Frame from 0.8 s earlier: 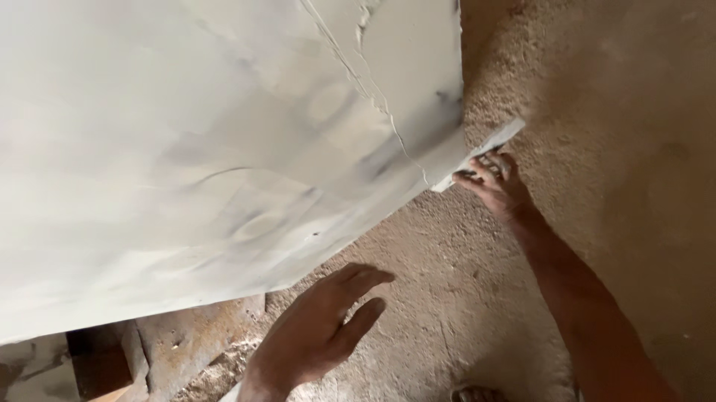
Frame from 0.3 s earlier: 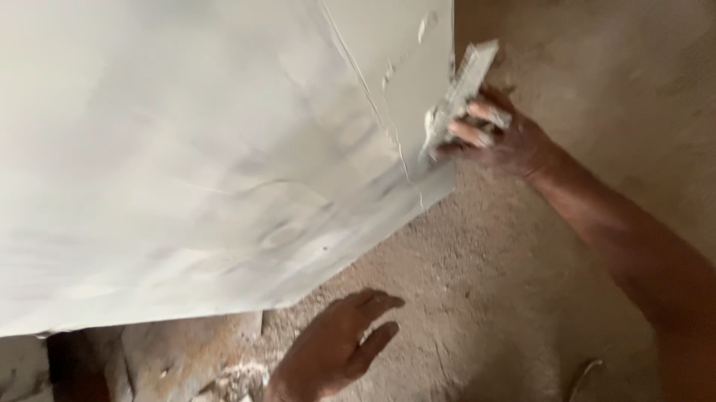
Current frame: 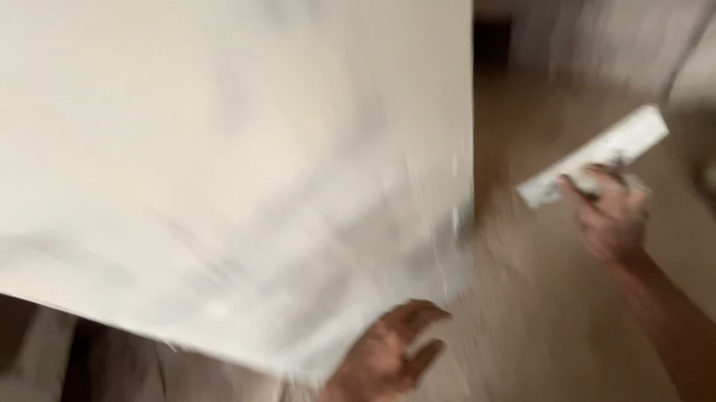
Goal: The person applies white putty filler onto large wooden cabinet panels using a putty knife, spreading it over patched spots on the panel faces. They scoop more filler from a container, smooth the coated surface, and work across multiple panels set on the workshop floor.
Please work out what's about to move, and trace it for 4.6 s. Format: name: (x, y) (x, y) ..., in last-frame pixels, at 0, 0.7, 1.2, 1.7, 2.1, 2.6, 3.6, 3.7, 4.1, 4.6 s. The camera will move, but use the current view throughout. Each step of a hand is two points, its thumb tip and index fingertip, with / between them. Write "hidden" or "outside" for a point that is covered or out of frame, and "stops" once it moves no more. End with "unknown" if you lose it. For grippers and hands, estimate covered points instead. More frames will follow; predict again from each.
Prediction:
wide putty knife: (593, 156) hidden hidden (450, 39) (468, 236) (489, 292) outside outside outside (462, 66)
left hand: (439, 344)/(444, 318) (500, 121)/(502, 81) (499, 162)/(496, 131) (508, 234)/(509, 202) (473, 400)/(466, 391) unknown
right hand: (559, 187)/(558, 166) outside (464, 23)/outside (499, 98)/(450, 69) (472, 266)/(453, 257) (487, 315)/(469, 298) (501, 3)/outside outside outside (476, 105)/(448, 98)

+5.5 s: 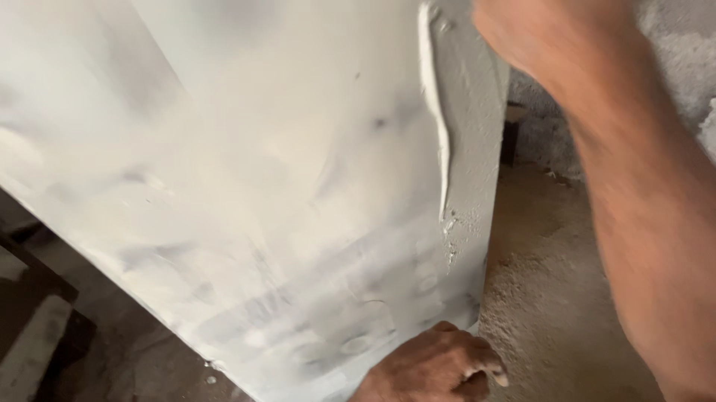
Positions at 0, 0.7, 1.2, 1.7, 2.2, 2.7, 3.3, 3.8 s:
wide putty knife: hidden (479, 313) (504, 378) outside outside outside (205, 367) outside
left hand: (481, 384)/(501, 384) outside outside outside (178, 388)/(208, 332) outside/(60, 266) unknown

